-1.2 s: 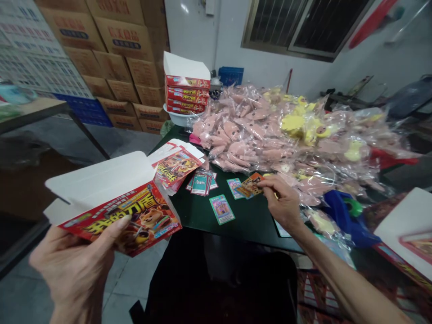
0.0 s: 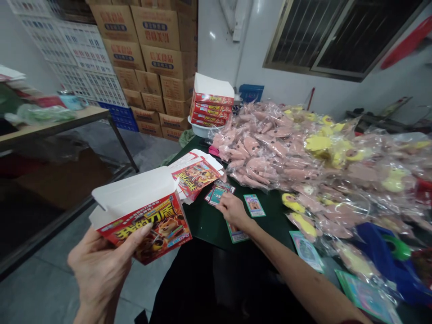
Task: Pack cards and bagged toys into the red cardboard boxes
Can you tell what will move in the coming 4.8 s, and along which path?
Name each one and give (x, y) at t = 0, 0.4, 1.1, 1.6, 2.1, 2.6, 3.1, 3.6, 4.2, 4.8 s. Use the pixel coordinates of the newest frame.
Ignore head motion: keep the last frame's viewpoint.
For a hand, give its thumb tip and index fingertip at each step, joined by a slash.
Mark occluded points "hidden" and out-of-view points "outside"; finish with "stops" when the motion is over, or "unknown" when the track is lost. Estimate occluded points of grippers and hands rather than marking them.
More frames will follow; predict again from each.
red printed cardboard box: (145, 219) (145, 218) (232, 223) (223, 215) (231, 216) (236, 215) (239, 215) (238, 218) (237, 215) hidden
small bunch of trading cards: (223, 192) (238, 183) (245, 202) hidden hidden hidden hidden hidden hidden hidden
left hand: (147, 226)/(126, 215) (149, 223)/(129, 211) (229, 226)/(218, 195) (221, 222)/(206, 192) (212, 212)/(218, 207) (216, 206)/(216, 203) (224, 210)/(224, 202) (222, 213)/(225, 208) (237, 218)/(235, 202) unknown
right hand: (218, 203)/(222, 210) (244, 184)/(240, 185) (273, 207)/(262, 198) (231, 220)/(233, 210) (251, 213)/(250, 202) (256, 212)/(253, 204) (258, 210)/(254, 205) (259, 223)/(253, 212) (251, 230)/(259, 211) (429, 270)/(424, 271)

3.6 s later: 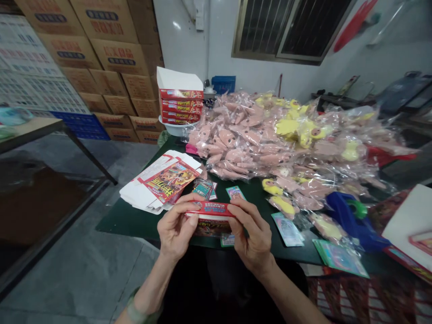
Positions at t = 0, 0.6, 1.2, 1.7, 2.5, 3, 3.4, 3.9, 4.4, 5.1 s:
red printed cardboard box: (213, 219) (223, 219) hidden hidden (222, 209) (210, 211) (218, 210) hidden outside outside
left hand: (197, 217)/(199, 211) (215, 218)/(209, 203) unknown
right hand: (235, 220)/(227, 209) (230, 227)/(232, 208) (382, 224)/(379, 226) (382, 227)/(375, 226) (277, 227)/(278, 209) (218, 203)/(238, 193) (218, 217)/(229, 201) outside/(418, 232) outside outside

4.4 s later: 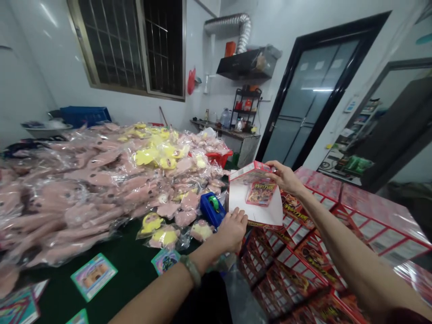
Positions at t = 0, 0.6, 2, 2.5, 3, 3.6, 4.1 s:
red printed cardboard box: (250, 175) (252, 169) (241, 186) hidden hidden (221, 202) (221, 202)
left hand: (241, 240)/(247, 219) (248, 236)/(247, 228) (260, 244)/(258, 242) outside unknown
right hand: (265, 175)/(263, 168) (265, 162)/(259, 158) (237, 186)/(237, 173) outside unknown

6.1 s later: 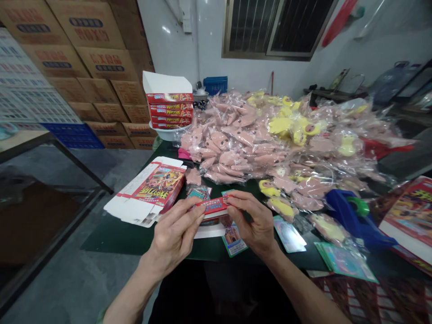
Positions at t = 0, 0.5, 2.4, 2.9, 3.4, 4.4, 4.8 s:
red printed cardboard box: (213, 215) (214, 209) hidden hidden (217, 207) (215, 212) (215, 207)
left hand: (197, 218)/(207, 208) (208, 214)/(209, 202) unknown
right hand: (231, 209)/(227, 203) (224, 212)/(229, 192) (403, 216)/(398, 220) (397, 226)/(390, 225) unknown

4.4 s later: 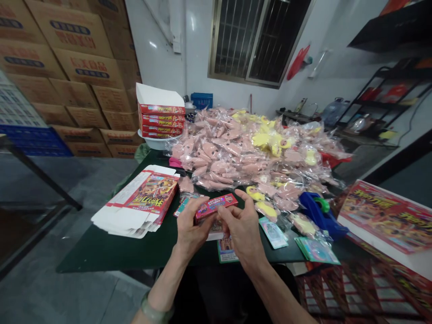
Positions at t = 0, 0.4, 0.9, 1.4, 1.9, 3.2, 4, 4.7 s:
red printed cardboard box: (215, 213) (214, 209) (213, 198) (213, 259) (186, 225) (219, 232) (225, 235) (215, 229)
bagged pink toy: hidden hidden hidden (232, 177) (220, 179) (232, 200) (231, 210) (217, 206)
left hand: (216, 214)/(210, 199) (215, 212)/(217, 196) (181, 196)/(175, 180) (208, 276)/(199, 266) (193, 230)/(184, 227) (226, 244)/(219, 229) (229, 256)/(225, 236) (220, 242)/(213, 228)
right hand: (220, 204)/(235, 191) (214, 218)/(228, 199) (231, 203)/(232, 192) (219, 272)/(213, 234) (219, 185)/(216, 179) (238, 210)/(239, 215) (240, 217)/(238, 220) (224, 217)/(218, 213)

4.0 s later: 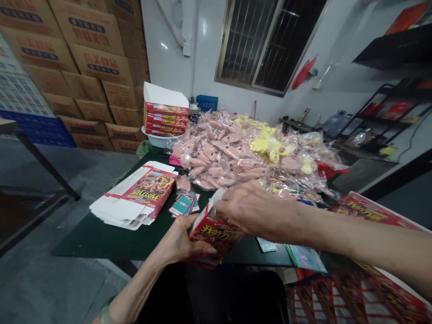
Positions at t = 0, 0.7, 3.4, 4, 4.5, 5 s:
red printed cardboard box: (215, 232) (206, 227) hidden (217, 229) (218, 236) (208, 225)
bagged pink toy: (221, 207) (208, 203) hidden hidden hidden hidden
small bunch of trading cards: hidden hidden (259, 225) (287, 209) (229, 226) hidden
left hand: (217, 251)/(215, 234) (209, 238)/(205, 225) unknown
right hand: (229, 215)/(227, 218) (213, 213)/(209, 209) (263, 235)/(266, 238) (301, 205)/(309, 188) (238, 228)/(233, 223) (239, 226)/(250, 210)

